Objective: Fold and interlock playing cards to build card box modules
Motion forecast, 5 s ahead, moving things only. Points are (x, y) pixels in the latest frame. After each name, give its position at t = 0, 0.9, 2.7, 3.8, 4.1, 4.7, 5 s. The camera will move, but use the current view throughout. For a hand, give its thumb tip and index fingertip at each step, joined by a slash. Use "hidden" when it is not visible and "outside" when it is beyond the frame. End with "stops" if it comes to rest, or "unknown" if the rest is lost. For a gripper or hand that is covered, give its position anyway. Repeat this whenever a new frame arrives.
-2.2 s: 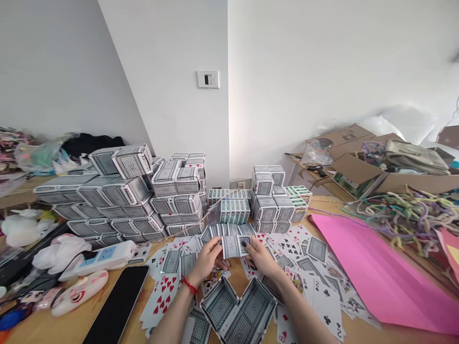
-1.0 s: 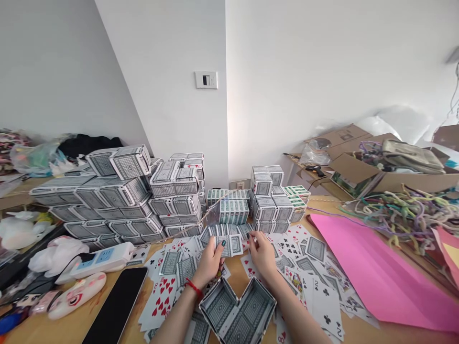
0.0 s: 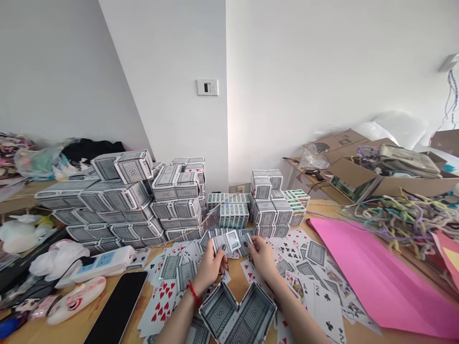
interlocked playing card module: (227, 243) (224, 240) (229, 248) (231, 251) (232, 253) (231, 246) (228, 250)
folded playing card: (247, 239) (246, 240) (244, 244) (242, 252) (241, 252) hidden hidden
right hand: (247, 243)/(249, 243) (249, 240)/(251, 243) (247, 242)/(247, 243) (240, 250)/(242, 254) (240, 251)/(241, 254) (252, 256)/(252, 247) (257, 281)/(254, 257)

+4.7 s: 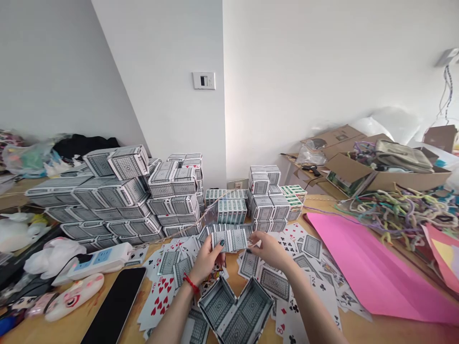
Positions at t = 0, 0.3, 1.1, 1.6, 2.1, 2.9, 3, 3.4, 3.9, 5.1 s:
interlocked playing card module: (229, 241) (226, 245) (213, 250) (213, 251) (216, 254) (221, 255) (223, 252) (223, 249) (227, 252) (226, 253)
gray-backed playing card: (250, 265) (248, 266) (237, 236) (234, 239) (230, 242) stops
left hand: (224, 244)/(222, 243) (219, 240)/(217, 246) (212, 236)/(213, 231) (210, 235)/(213, 227) (213, 238)/(215, 229) (219, 240)/(220, 228) (219, 240)/(220, 227) (219, 239)/(217, 237) (223, 241)/(219, 251) unknown
right hand: (249, 251)/(250, 242) (254, 274)/(252, 251) (244, 232)/(244, 236) (239, 236)/(241, 238) (241, 238)/(243, 242) (234, 242)/(235, 246) (235, 240)/(237, 244) (236, 240)/(238, 244) (240, 236)/(241, 243) (238, 241)/(240, 248)

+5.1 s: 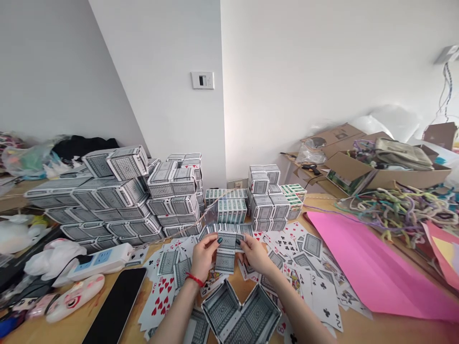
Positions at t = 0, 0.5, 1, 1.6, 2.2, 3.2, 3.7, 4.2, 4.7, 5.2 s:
folded playing card: hidden hidden hidden (246, 234) (245, 239) (243, 241) (244, 240) (243, 239) (242, 240) (240, 242)
right hand: (238, 241)/(240, 247) (235, 242)/(239, 250) (234, 245)/(236, 253) (247, 237)/(246, 238) (244, 246)/(248, 226) (246, 237)/(246, 236) (246, 236)/(246, 236) (244, 236)/(244, 236) (244, 236)/(243, 237) (236, 242)/(238, 242)

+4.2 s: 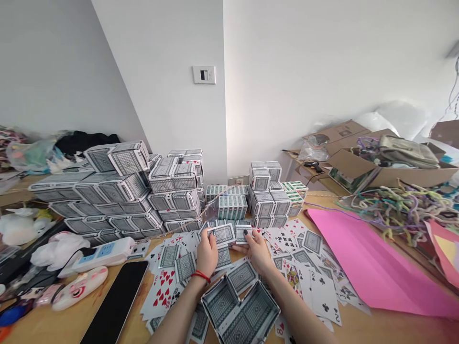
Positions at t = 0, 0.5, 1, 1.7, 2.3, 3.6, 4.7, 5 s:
interlocked playing card module: (222, 245) (225, 247) (227, 248) (227, 246) (226, 245) (213, 231) (214, 229) (220, 228)
gray-backed playing card: (242, 275) (242, 275) (242, 275) (242, 275) (242, 275) (234, 263) (238, 255) (249, 242)
left hand: (212, 236)/(212, 229) (217, 236)/(219, 232) (218, 236)/(221, 234) (223, 237)/(221, 227) (217, 234)/(217, 229) (207, 231)/(202, 227) (208, 230)/(201, 228) (216, 232)/(211, 225)
right hand: (245, 232)/(244, 232) (244, 232)/(244, 233) (237, 237)/(238, 237) (238, 236)/(239, 237) (237, 236)/(236, 240) (243, 255)/(245, 263) (243, 244)/(242, 252) (255, 232)/(250, 237)

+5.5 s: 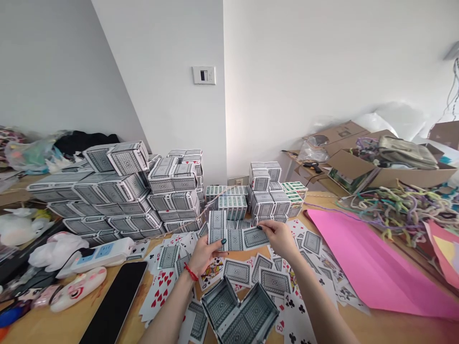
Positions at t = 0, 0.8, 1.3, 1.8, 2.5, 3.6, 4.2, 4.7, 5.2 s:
gray-backed playing card: (255, 237) (252, 235) (250, 234) (250, 236) (242, 242) (238, 243) stops
left hand: (225, 241)/(223, 237) (228, 243)/(227, 239) (227, 242)/(226, 239) (227, 242)/(226, 240) (229, 244)/(226, 245) (228, 244)/(224, 242) (226, 245)/(220, 246) (228, 246)/(224, 248) (229, 247)/(226, 246)
right hand: (263, 226)/(256, 229) (262, 226)/(255, 227) (261, 226)/(253, 225) (259, 227)/(252, 227) (249, 232)/(243, 233) (240, 235)/(242, 244) (237, 240)/(243, 251) (241, 238)/(240, 248) (245, 236)/(242, 248)

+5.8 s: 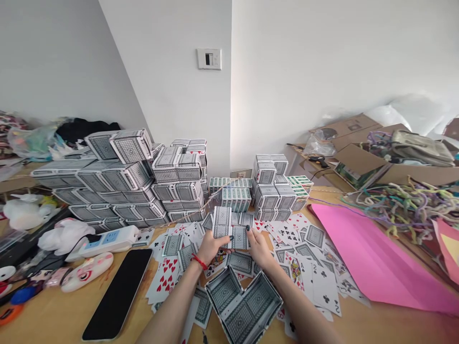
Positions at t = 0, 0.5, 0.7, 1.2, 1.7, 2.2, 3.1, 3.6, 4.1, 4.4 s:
gray-backed playing card: (240, 262) (240, 262) (240, 262) (240, 262) (240, 262) (240, 262) (254, 240) (262, 213) (259, 216) (255, 219)
left hand: (233, 237)/(230, 237) (234, 235)/(231, 241) (231, 233)/(230, 235) (231, 234)/(234, 232) (232, 235)/(234, 234) (233, 235)/(234, 234) (227, 228)/(220, 213) (230, 230)/(231, 225) (233, 236)/(236, 229) (233, 235)/(234, 230)
right hand: (248, 228)/(244, 239) (251, 228)/(247, 242) (254, 227)/(247, 235) (246, 231)/(245, 222) (245, 231)/(240, 231) (245, 230)/(243, 236) (252, 243)/(251, 242) (268, 214)/(271, 221) (269, 217)/(265, 224) (267, 218)/(262, 222)

